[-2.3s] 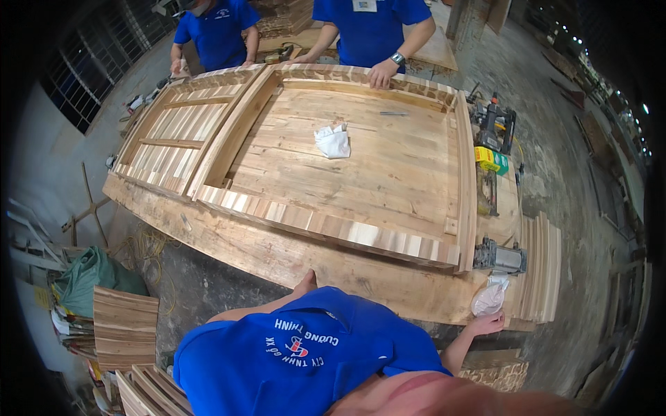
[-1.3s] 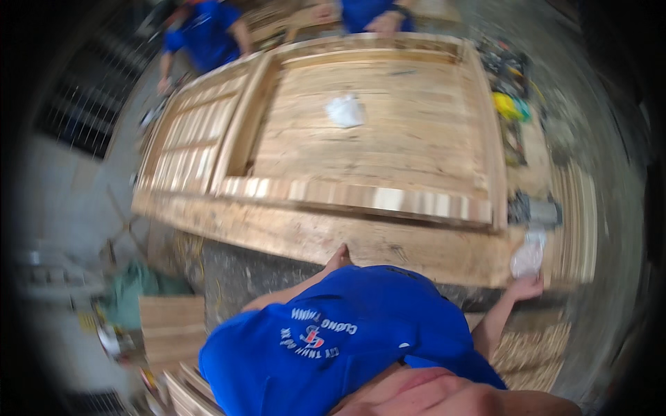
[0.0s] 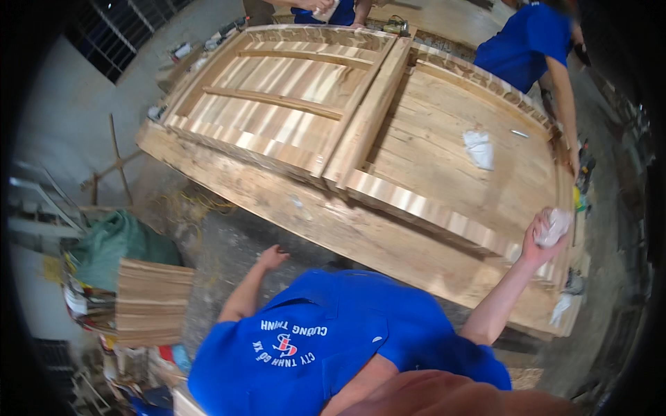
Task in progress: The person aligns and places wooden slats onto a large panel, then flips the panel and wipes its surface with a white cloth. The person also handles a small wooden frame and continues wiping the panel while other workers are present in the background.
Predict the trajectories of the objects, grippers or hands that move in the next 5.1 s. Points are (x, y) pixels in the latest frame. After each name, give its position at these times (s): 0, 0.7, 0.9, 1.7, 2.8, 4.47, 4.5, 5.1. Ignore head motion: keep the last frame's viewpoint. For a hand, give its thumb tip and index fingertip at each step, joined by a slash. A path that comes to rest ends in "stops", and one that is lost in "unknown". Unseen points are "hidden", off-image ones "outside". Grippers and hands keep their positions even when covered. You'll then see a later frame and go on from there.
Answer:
crumpled plastic glue bag: (553, 227) (423, 88) (419, 71) (413, 42) (392, 74) (269, 131) (265, 130) (212, 111)
left hand: (289, 253)/(281, 247) (191, 171)/(201, 171) (190, 172)/(193, 181) (188, 174)/(191, 184) (190, 176)/(195, 183) (167, 165)/(176, 170) stops
right hand: (565, 234)/(560, 211) (421, 79)/(416, 73) (424, 57)/(415, 57) (399, 37)/(415, 38) (379, 67)/(392, 68) (254, 130)/(266, 124) (251, 129)/(262, 123) (199, 115)/(204, 107)

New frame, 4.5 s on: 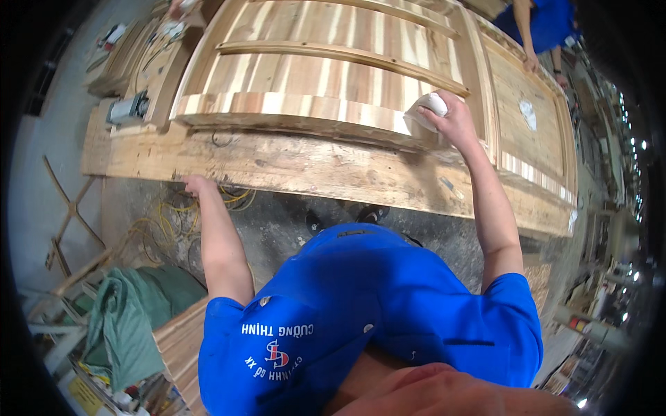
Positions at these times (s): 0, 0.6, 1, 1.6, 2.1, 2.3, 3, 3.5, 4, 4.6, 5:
crumpled plastic glue bag: (428, 108) (289, 73) (216, 77) (195, 83) (312, 90) (370, 105) (498, 160) (495, 160) (497, 192) (517, 265) (520, 304)
right hand: (422, 109)/(429, 101) (282, 80)/(287, 67) (211, 81)/(214, 70) (190, 90)/(194, 78) (305, 94)/(313, 81) (366, 105)/(375, 98) (497, 155)/(501, 151) (498, 155)/(497, 151) (505, 184)/(497, 176) (527, 263)/(526, 250) (524, 306)/(530, 296)

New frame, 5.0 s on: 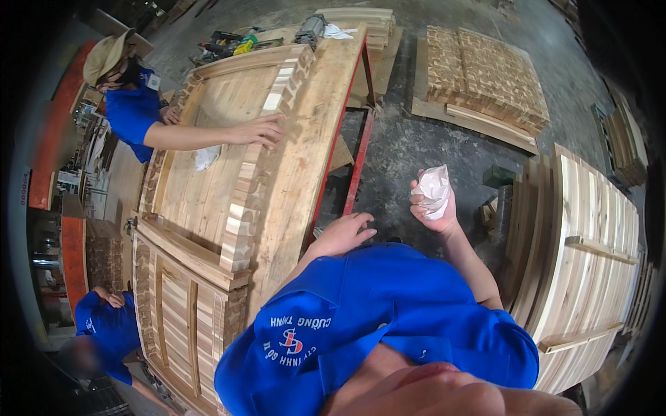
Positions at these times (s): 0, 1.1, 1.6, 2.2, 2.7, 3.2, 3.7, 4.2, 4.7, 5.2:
crumpled plastic glue bag: (433, 191) (415, 89) (384, 33) (357, 37) (361, 33) (377, 21) (370, 21) (298, 17) (232, 62) (193, 76)
white cloth rag: (338, 32) (338, 32) (335, 38) (340, 14) (345, 4) (348, 10) (344, 32) (335, 29) stops
left hand: (373, 233)/(370, 220) (374, 78)/(374, 78) (329, 41)/(323, 41) (335, 18)/(336, 19) (339, 11)/(333, 9) (343, 25)/(341, 19) (348, 41)/(338, 38) (321, 84)/(319, 90) (296, 190)/(298, 195) (287, 219)/(279, 232)
right hand: (442, 173)/(421, 171) (421, 72)/(402, 67) (381, 21)/(371, 23) (353, 27)/(348, 30) (350, 23)/(346, 30) (371, 15)/(364, 19) (364, 13)/(356, 18) (296, 14)/(289, 20) (229, 60)/(223, 68) (190, 74)/(186, 83)

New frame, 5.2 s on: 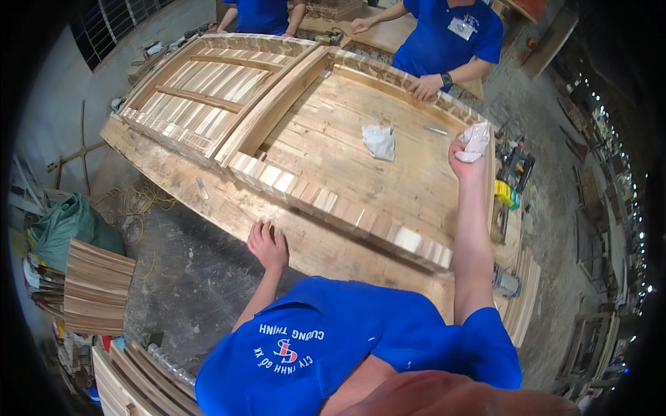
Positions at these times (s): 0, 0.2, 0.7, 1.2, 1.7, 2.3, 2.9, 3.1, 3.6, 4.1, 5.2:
crumpled plastic glue bag: (473, 141) (463, 133) (446, 130) (427, 124) (402, 147) (402, 147) (402, 147) (402, 147) (402, 147) (402, 147) hidden
left hand: (279, 231)/(268, 221) (278, 234)/(269, 225) (278, 235)/(271, 226) (277, 237)/(271, 230) (277, 237)/(271, 230) (275, 231)/(262, 221) (307, 255)/(303, 258) (305, 255)/(303, 255) (321, 325)/(315, 323) (319, 347)/(314, 342) (105, 362)/(107, 370)
right hand: (480, 135)/(469, 128) (470, 129)/(461, 122) (453, 127)/(443, 123) (429, 113)/(417, 117) (440, 153)/(436, 160) (468, 215)/(456, 211) (390, 298)/(383, 297) (392, 305)/(385, 303) (396, 315)/(389, 313) (376, 316)/(368, 315) (74, 308)/(76, 313)

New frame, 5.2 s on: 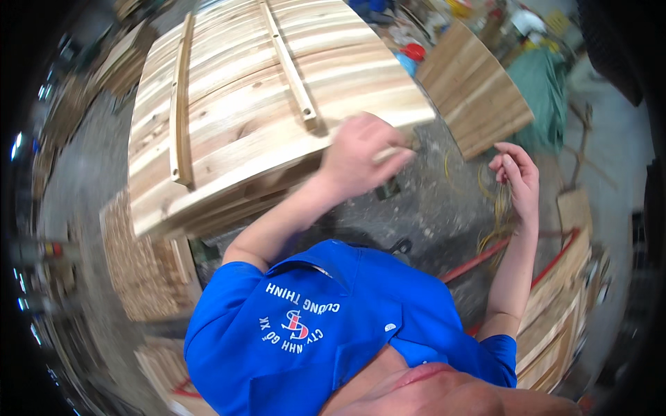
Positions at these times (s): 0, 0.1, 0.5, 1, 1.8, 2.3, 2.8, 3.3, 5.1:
wooden panel with two battens: (255, 99) (255, 99) (271, 74) (268, 66) outside outside (118, 90) (108, 143) (531, 386)
left hand: (402, 153)/(389, 141) (365, 116)/(346, 96) (300, 113)/(270, 108) (312, 115)/(287, 111) outside unknown
right hand: (503, 157)/(494, 147) (489, 109)/(479, 102) (383, 27)/(378, 39) (331, 8)/(319, 16) outside outside (183, 9)/(181, 14) (158, 10)/(153, 19) outside

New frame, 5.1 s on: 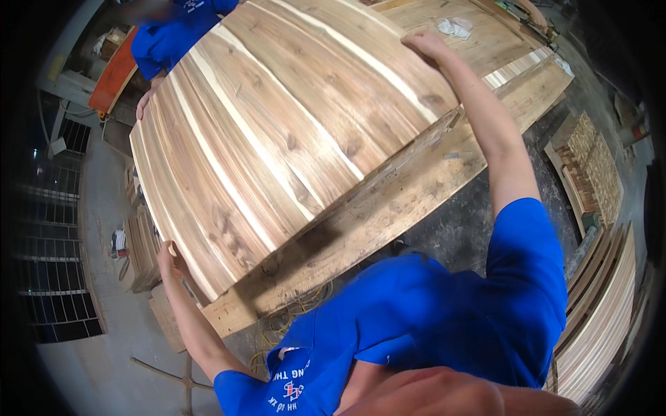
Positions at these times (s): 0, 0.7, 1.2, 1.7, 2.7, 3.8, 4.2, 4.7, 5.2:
wooden panel with two battens: (286, 130) (281, 112) (288, 125) stops
full white plastic glue bag: (419, 240) (419, 240) (419, 240) (419, 240) (350, 212) (456, 290) (476, 274) (529, 254) (546, 236)
left hand: (167, 235)/(171, 242) (174, 230)/(178, 235) (329, 282)/(329, 276) (407, 300)/(399, 301) (353, 215)/(350, 211) (445, 266)/(448, 272) (471, 273)/(475, 262) (539, 241)/(538, 243) (552, 207)/(551, 224)
right hand: (400, 39)/(408, 45) (410, 41)/(415, 40) (480, 200)/(477, 197) (440, 321)/(438, 322) (408, 312)/(405, 313) (471, 294)/(464, 282) (491, 300)/(497, 282) (533, 284)/(542, 276) (569, 228)/(569, 226)

